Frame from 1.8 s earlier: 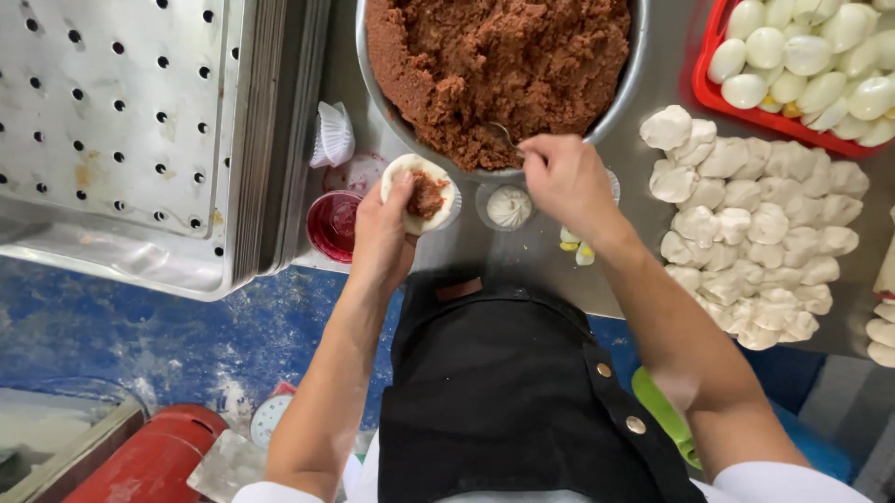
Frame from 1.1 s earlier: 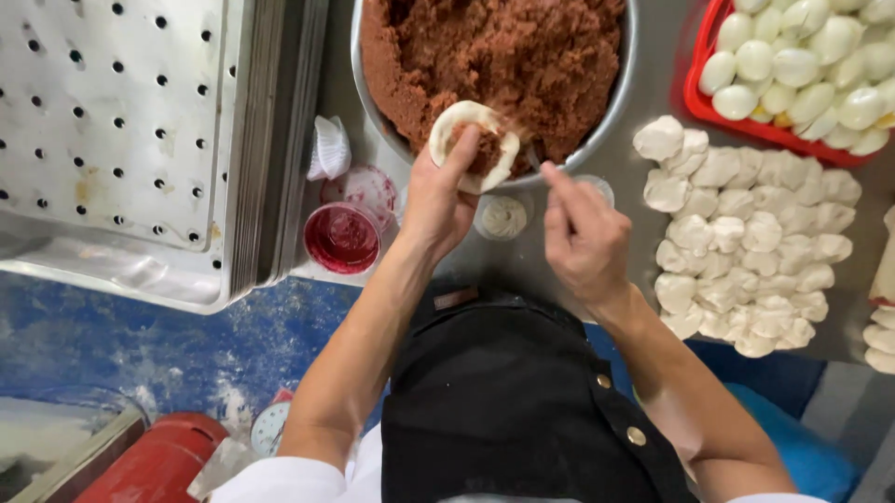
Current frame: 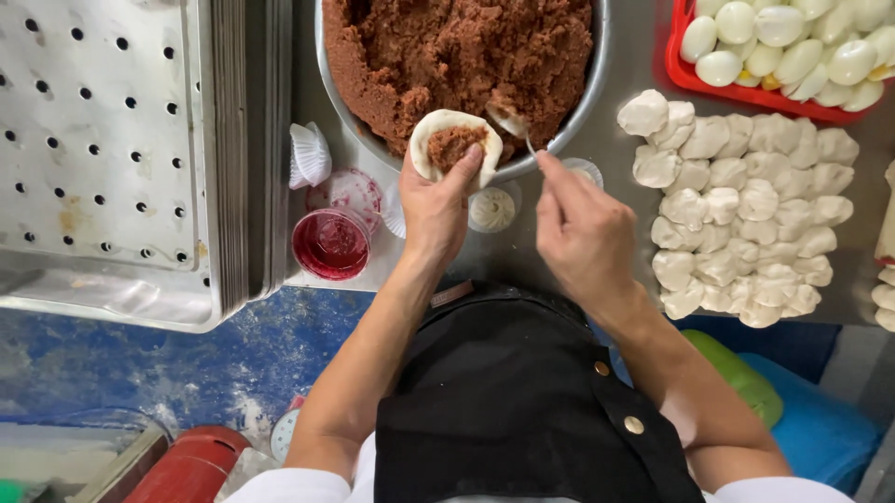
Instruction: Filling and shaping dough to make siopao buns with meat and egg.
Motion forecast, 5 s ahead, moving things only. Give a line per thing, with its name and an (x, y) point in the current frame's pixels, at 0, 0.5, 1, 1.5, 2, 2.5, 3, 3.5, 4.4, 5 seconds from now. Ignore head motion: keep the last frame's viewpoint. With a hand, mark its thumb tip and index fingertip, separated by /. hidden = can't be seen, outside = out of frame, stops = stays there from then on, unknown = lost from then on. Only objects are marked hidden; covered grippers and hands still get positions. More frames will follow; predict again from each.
metal spoon: (520, 133) (537, 134) (515, 159) (543, 146) stops
filled dough bun: (454, 148) (457, 164) (448, 174) (451, 199) (513, 212) (529, 219) (538, 229) (541, 242) (546, 194) (558, 212)
boiled egg wedge: hidden hidden hidden (593, 227) (602, 211) (618, 231) (551, 238) (549, 255) (564, 209) (572, 224)
left hand: (475, 149)/(458, 122) (446, 159)/(453, 136) (428, 166)/(441, 143) (430, 184)/(450, 168) (508, 201)/(518, 189) (524, 205)/(536, 195) (545, 233)/(551, 206) (553, 262)/(555, 214) (569, 213)/(549, 164) (580, 233)/(568, 180)
right hand: (545, 190)/(536, 155) (567, 181)/(559, 152) (549, 195)/(539, 171) (596, 128)/(588, 124) (596, 210)/(611, 204) (631, 231)/(624, 203) (564, 257)/(572, 236) (575, 239)/(580, 222) (587, 217)/(604, 204) (597, 228)/(600, 218)

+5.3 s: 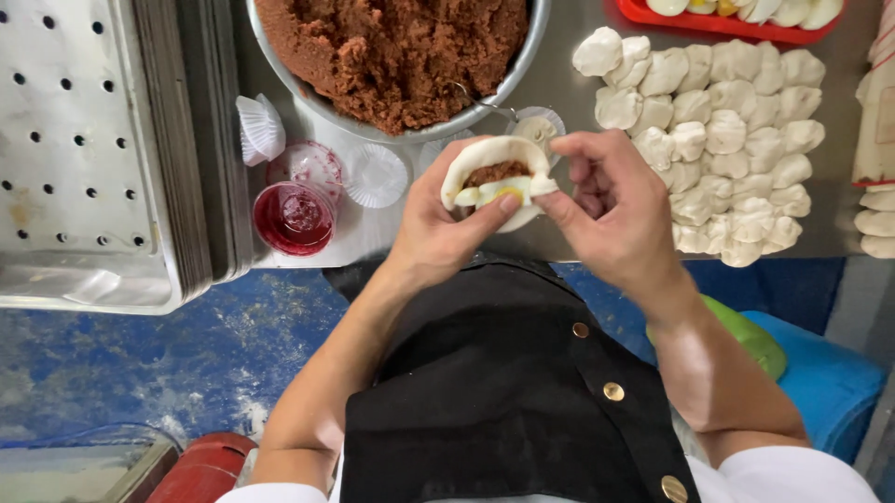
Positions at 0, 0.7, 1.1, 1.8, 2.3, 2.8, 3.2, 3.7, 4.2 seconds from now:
filled dough bun: (496, 182) (493, 201) (497, 204) (494, 208) (496, 207) (495, 176) (501, 177) (507, 167) (478, 188)
boiled egg wedge: (503, 193) (494, 201) (493, 202) (501, 217) hidden hidden hidden hidden hidden
left hand: (515, 199)/(507, 146) (514, 211)/(519, 170) (515, 206)/(530, 174) (500, 200)/(518, 167) (483, 213)/(516, 152) (486, 174)/(488, 134) (484, 180)/(497, 132) (476, 155)/(496, 136) (445, 217)/(465, 138)
right hand: (544, 188)/(558, 160) (536, 208)/(539, 188) (532, 208)/(542, 175) (521, 213)/(524, 198) (512, 214)/(512, 199) (506, 193)/(514, 161) (507, 192)/(509, 164) (516, 180)/(522, 152) (510, 203)/(517, 194)

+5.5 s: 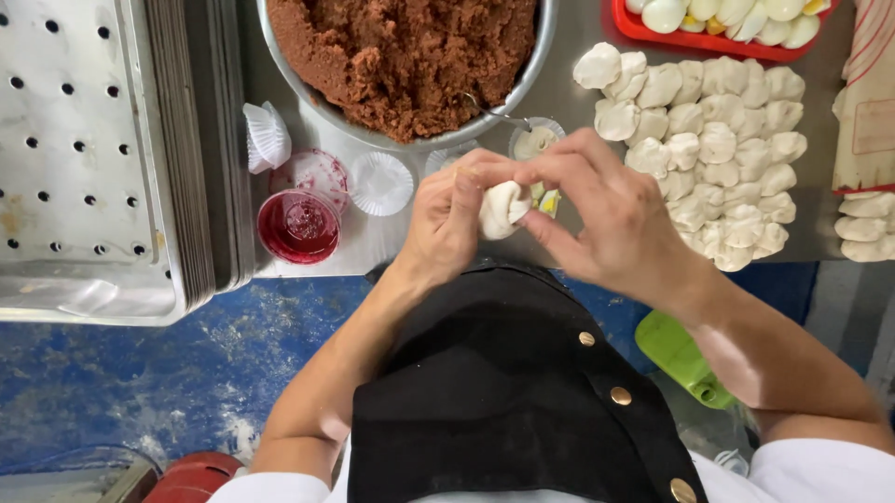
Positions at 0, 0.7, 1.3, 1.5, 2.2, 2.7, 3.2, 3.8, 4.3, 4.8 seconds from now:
filled dough bun: (502, 208) (497, 188) (488, 198) (485, 191) (481, 184) (480, 197) (472, 198) (468, 181) (464, 198) (468, 205)
left hand: (469, 170)/(527, 176) (460, 153)/(513, 160) (456, 135)/(513, 180) (444, 127)/(506, 166) (445, 136)/(496, 169) (453, 138)/(490, 181) (443, 133)/(481, 196) (414, 125)/(491, 156) (424, 153)/(488, 160) (377, 214)/(413, 212)
right hand: (522, 213)/(529, 183) (518, 193)/(521, 176) (510, 210)/(514, 193) (509, 199)/(514, 181) (506, 190)/(511, 173) (501, 203)/(507, 192) (490, 201)/(496, 188) (515, 186)/(503, 139) (454, 253)/(460, 165) (455, 225)/(464, 186)

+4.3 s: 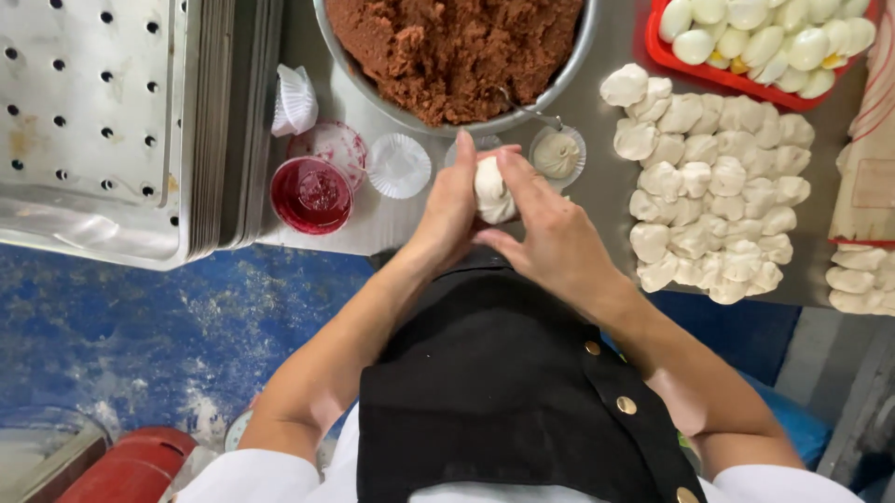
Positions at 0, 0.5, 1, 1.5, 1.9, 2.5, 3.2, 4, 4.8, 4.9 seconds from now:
filled dough bun: (494, 189) (486, 195) (370, 170) (411, 195) (425, 195) (434, 197) (438, 199) outside outside outside
pleated bun in paper liner: (478, 145) (478, 145) (478, 145) (478, 145) (478, 145) (478, 145) (478, 145) hidden (465, 167) (468, 170)
pleated bun in paper liner: (557, 154) (557, 154) (557, 154) (557, 154) (557, 154) (557, 154) (544, 148) outside outside outside
white paper liner: (397, 165) (397, 165) (397, 165) (425, 201) (427, 200) (433, 201) (435, 201) (116, 64) (143, 85) (143, 85)
left hand: (459, 139)/(519, 156) (395, 194)/(427, 198) (348, 223)/(388, 223) (392, 227)/(392, 207) (428, 244)/(419, 205) (434, 251)/(435, 223) (454, 243)/(454, 219) (149, 87)/(127, 58) unknown
right hand: (478, 241)/(502, 153) (475, 216)/(489, 179) (389, 194)/(388, 154) (469, 223)/(465, 173) (526, 200)/(528, 177) (483, 205)/(480, 188) (531, 166)/(541, 128) outside (462, 192)/(486, 141) (469, 188)/(487, 144)

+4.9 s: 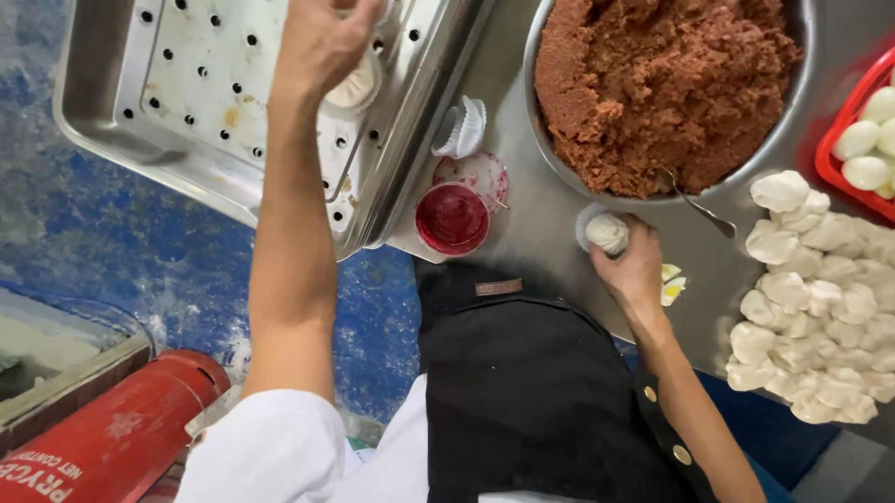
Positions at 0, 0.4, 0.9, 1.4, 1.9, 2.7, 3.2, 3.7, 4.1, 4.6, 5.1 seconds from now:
metal spoon: (702, 210) (702, 210) (702, 210) (702, 210) (702, 210) (702, 210) (702, 210) (702, 210) (702, 210) (650, 161) (603, 166)
pleated bun in paper liner: (606, 233) (359, 176) (342, 77) (297, 131) stops
pleated bun in paper liner: (375, 10) outside stops
white dough piece: (779, 191) (779, 191) (779, 191) (779, 191) (802, 211) (673, 230) (618, 261) (624, 208) (561, 236) (521, 217) (540, 194)
left hand: outside/(373, 4) (130, 35)/(198, 17) (321, 107)/(326, 73) (441, 43)/outside (617, 151)/(666, 149) (598, 96)/(741, 34) (674, 127)/(717, 138) (615, 180)/(640, 190) (561, 213)/(573, 221) (526, 217)/(528, 196) (549, 189)/(549, 179)
right hand: (593, 245)/(624, 211) (370, 210)/(370, 145) (483, 245)/(482, 217) (798, 150)/(805, 141) (799, 241)/(833, 229) (757, 155)/outside (679, 246)/(699, 203) (783, 223)/(769, 205) (710, 215)/(717, 190) (670, 188)/(668, 179) (619, 177)/(605, 164)

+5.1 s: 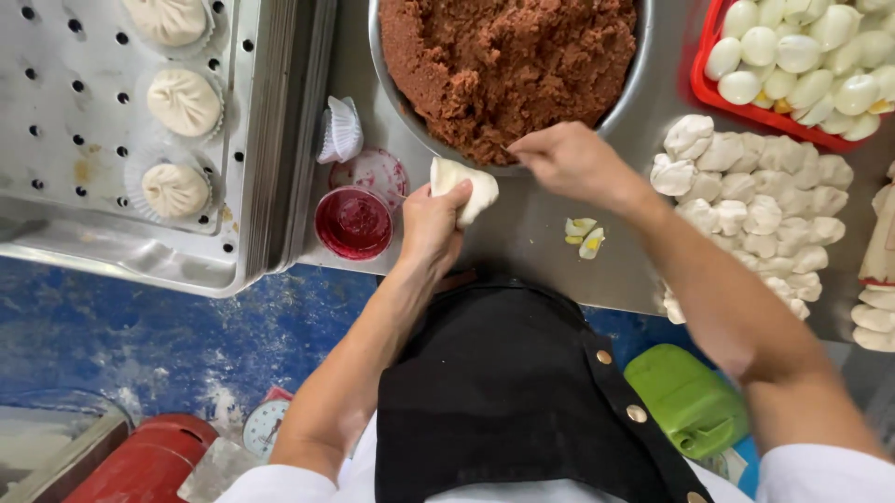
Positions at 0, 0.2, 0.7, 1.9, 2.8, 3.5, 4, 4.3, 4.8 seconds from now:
metal spoon: (509, 149) (525, 146) (549, 126) (575, 114) (586, 148) stops
boiled egg wedge: (592, 243) (592, 243) (592, 243) (592, 243) (592, 243) (579, 254) (579, 257) (583, 261) (607, 221)
white dough piece: (463, 189) (463, 191) (503, 112) (495, 129) (516, 195) (530, 202) (516, 203) (521, 209) (529, 209)
left hand: (467, 182)/(468, 173) (466, 187)/(469, 176) (467, 100)/(498, 90) (489, 114)/(493, 96) (504, 181)/(519, 169) (511, 187)/(534, 175) (497, 190)/(517, 178) (509, 199)/(526, 183) (521, 196)/(537, 182)
right hand: (526, 158)/(511, 147) (545, 149)/(529, 146) (570, 160)/(558, 125) (602, 155)/(599, 133) (607, 228)/(614, 218) (584, 250)/(595, 242) (567, 259)/(580, 248) (573, 266)/(585, 243) (595, 228)/(607, 208)

